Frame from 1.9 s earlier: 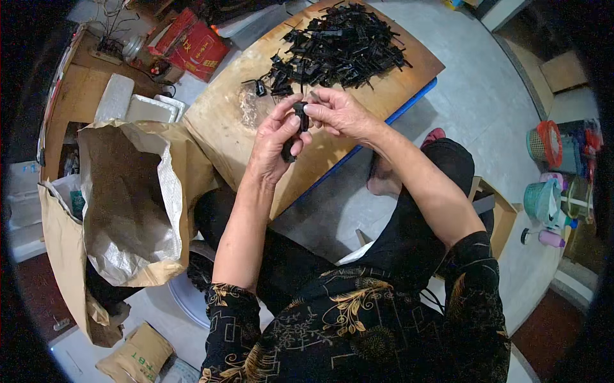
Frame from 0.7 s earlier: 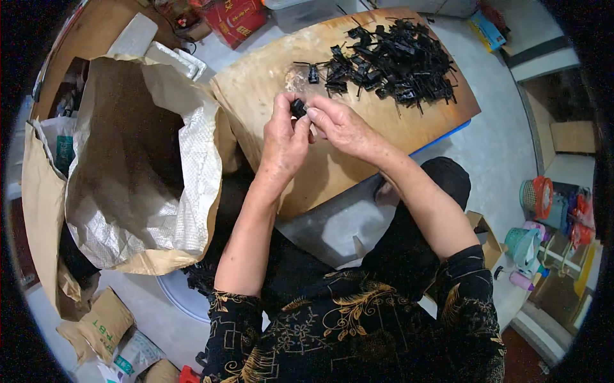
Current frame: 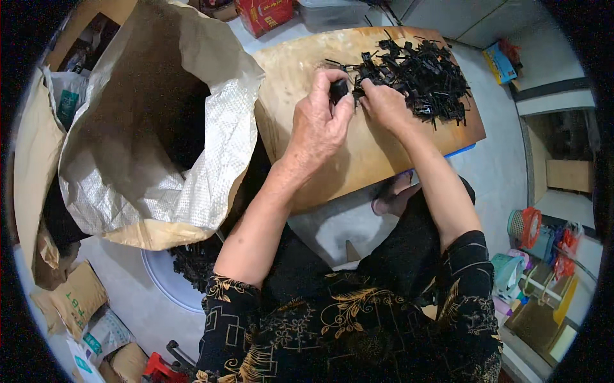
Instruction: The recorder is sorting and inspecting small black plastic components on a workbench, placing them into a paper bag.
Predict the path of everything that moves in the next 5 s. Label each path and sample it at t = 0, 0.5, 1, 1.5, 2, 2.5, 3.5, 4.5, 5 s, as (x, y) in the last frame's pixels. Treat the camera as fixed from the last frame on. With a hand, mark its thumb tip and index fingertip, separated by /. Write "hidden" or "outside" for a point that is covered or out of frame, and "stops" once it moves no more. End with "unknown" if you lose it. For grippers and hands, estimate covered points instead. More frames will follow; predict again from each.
small black plastic component: (339, 90) (190, 243) hidden hidden hidden hidden hidden hidden hidden
small black plastic component: (360, 93) (371, 101) (355, 178) (389, 150) (382, 125) (372, 125) (372, 114) (377, 117) (371, 109)
left hand: (347, 98)/(339, 81) (199, 242)/(190, 232) (338, 174)/(341, 155) (379, 130)/(386, 125) (388, 137)/(386, 121) (379, 138)/(376, 127) (373, 113)/(375, 93) (376, 125)/(380, 107) (367, 119)/(371, 101)
right hand: (364, 98)/(369, 90) (369, 111)/(373, 100) (364, 180)/(360, 168) (404, 156)/(400, 141) (404, 137)/(402, 129) (382, 134)/(378, 140) (397, 125)/(389, 121) (387, 119)/(373, 121) (375, 116)/(360, 111)

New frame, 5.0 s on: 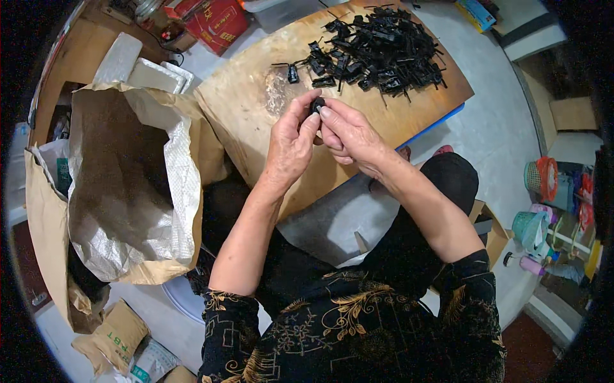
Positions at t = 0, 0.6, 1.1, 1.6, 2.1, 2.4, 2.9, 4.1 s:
small black plastic component: (318, 104) (258, 82) (258, 108) hidden hidden hidden hidden (299, 168)
small black plastic component: (324, 82) (305, 75) (290, 70) (318, 97) (336, 126) (331, 120) (321, 121) (321, 128)
left hand: (317, 116)/(319, 94) (268, 91)/(262, 66) (243, 81)/(252, 85) (311, 114)/(301, 75) (347, 144)/(343, 117) (342, 131)/(336, 114) (328, 127)/(326, 114) (319, 129)/(327, 110)
right hand: (324, 111)/(311, 108) (295, 73)/(291, 81) (296, 73)/(294, 62) (324, 96)/(331, 102) (343, 128)/(341, 138) (345, 120)/(342, 129) (329, 126)/(318, 111) (325, 121)/(314, 117)

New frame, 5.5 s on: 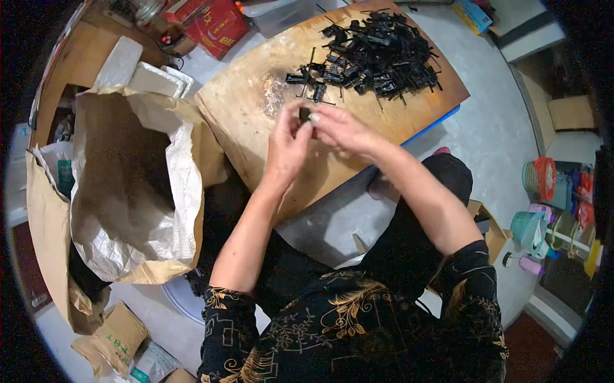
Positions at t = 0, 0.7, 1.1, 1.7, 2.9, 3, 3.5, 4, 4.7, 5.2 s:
small black plastic component: hidden (307, 157) (318, 162) (329, 157) (321, 144) (320, 142) (323, 161) hidden hidden hidden
small black plastic component: (305, 115) (311, 140) (318, 127) (324, 123) hidden hidden hidden hidden hidden hidden
small black plastic component: (319, 92) (315, 92) (332, 110) (331, 109) (323, 107) (316, 97) (341, 124) (333, 126) (317, 115) (286, 133)
small metal blade: hidden (329, 102) (347, 123) hidden hidden (345, 100) (360, 103) (355, 106) hidden hidden
left hand: (308, 125)/(304, 106) (307, 106)/(314, 110) (341, 120)/(336, 111) (347, 116)/(330, 99) (334, 111)/(328, 96) (327, 102)/(320, 86) (341, 121)/(348, 104) (348, 127)/(351, 107) (322, 117)/(321, 98) (292, 140)/(292, 120)
right hand: (313, 116)/(306, 117) (331, 107)/(329, 100) (348, 130)/(352, 130) (354, 131)/(348, 123) (334, 108)/(331, 111) (341, 102)/(337, 98) (350, 115)/(344, 113) (343, 113)/(335, 113) (327, 109)/(316, 105) (324, 112)/(313, 115)

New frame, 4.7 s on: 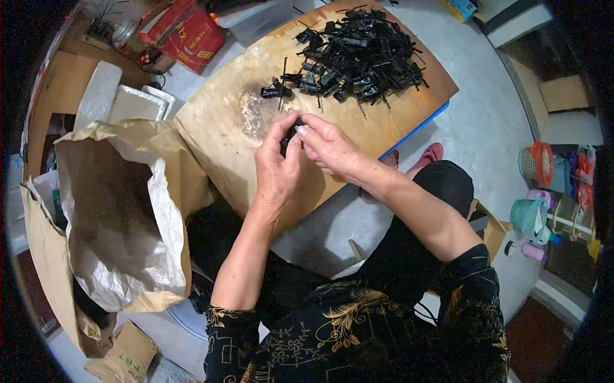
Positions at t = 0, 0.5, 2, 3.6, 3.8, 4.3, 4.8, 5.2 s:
small black plastic component: (293, 132) (259, 159) hidden hidden hidden hidden hidden hidden
small black plastic component: hidden hidden (287, 130) (290, 128) (286, 124) (284, 134) (310, 153) (306, 144)
small metal blade: hidden hidden hidden hidden hidden (327, 114) (327, 130) (322, 125)
left hand: (298, 134)/(295, 114) (267, 165)/(264, 144) (307, 144)/(295, 115) (303, 134)/(294, 123) (300, 126)/(291, 118) (277, 129)/(283, 109) (303, 148)/(321, 128) (312, 154)/(318, 130)
right hand: (302, 125)/(291, 121) (299, 129)/(290, 132) (301, 132)/(300, 141) (301, 126)/(302, 130) (304, 126)/(303, 132) (315, 129)/(314, 130) (316, 142)/(301, 133) (309, 142)/(306, 137)

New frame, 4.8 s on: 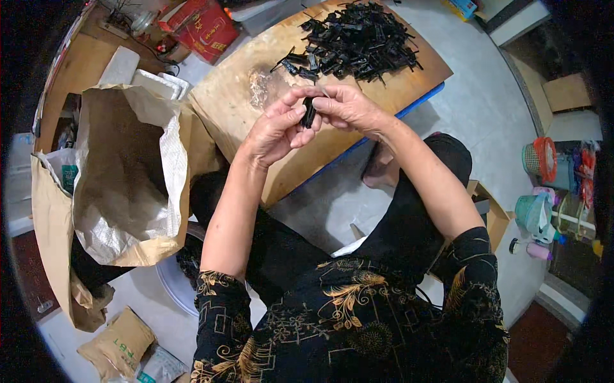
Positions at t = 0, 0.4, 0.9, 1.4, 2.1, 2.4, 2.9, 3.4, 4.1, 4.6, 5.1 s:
small black plastic component: (308, 112) (306, 108) (300, 95) (296, 98) (283, 106) (292, 125) (296, 130) hidden hidden (286, 127) (293, 137)
small black plastic component: (308, 74) (308, 74) (308, 74) (308, 74) (312, 77) (302, 72) (298, 90) (303, 95) (291, 96) (291, 92) (314, 104)
small metal blade: (324, 93) (321, 93) hidden hidden (314, 60) (317, 70) (324, 92) hidden hidden (319, 81) (329, 85)
left hand: (302, 103)/(318, 91) (311, 115)/(317, 96) (301, 102)/(303, 85) (297, 105)/(298, 89) (279, 88)/(281, 93) (301, 91)/(293, 81) (311, 95)/(300, 80) (319, 103)/(308, 91) (304, 102)/(294, 92) (293, 92)/(294, 75) (314, 105)/(320, 86)
right hand: (314, 101)/(301, 97) (309, 106)/(307, 105) (310, 90)/(303, 102) (300, 98)/(292, 97) (326, 77)/(327, 72) (315, 78)/(319, 75) (313, 102)/(312, 107) (318, 94)/(320, 101) (302, 93)/(306, 101) (310, 90)/(306, 92) (316, 99)/(313, 97)

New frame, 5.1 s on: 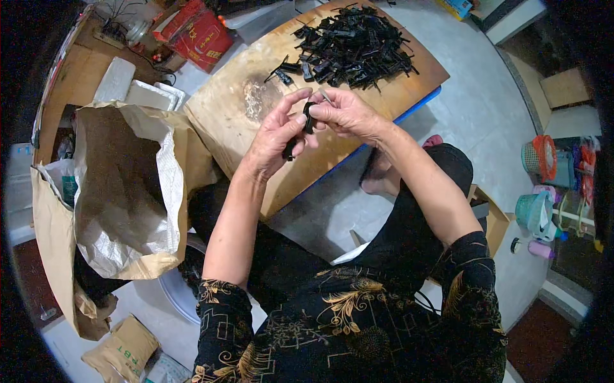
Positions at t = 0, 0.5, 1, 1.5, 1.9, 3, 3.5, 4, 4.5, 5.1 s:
small black plastic component: (289, 150) (280, 145) (272, 140) (265, 135) hidden hidden hidden hidden hidden hidden
small black plastic component: (309, 117) (295, 104) (287, 106) (255, 95) (278, 120) hidden hidden hidden hidden hidden
small black plastic component: (284, 77) (284, 77) (284, 77) (284, 77) (288, 82) (312, 185) (306, 135) (302, 131) (283, 123) (322, 150)
small metal blade: (324, 96) hidden hidden hidden hidden hidden hidden hidden (314, 110) (330, 121)
left hand: (308, 117)/(315, 97) (300, 113)/(297, 95) (292, 113)/(290, 95) (262, 99)/(259, 87) (282, 131)/(274, 117) (303, 168)/(325, 165) (318, 142)/(310, 127) (313, 138)/(303, 125) (286, 122)/(283, 108) (319, 145)/(327, 124)
right hand: (311, 111)/(308, 108) (305, 101)/(296, 109) (293, 107)/(285, 107) (286, 90)/(295, 80) (294, 82)/(304, 79) (337, 170)/(310, 160) (323, 136)/(323, 138) (312, 132)/(317, 136) (308, 116)/(306, 113) (317, 133)/(314, 135)

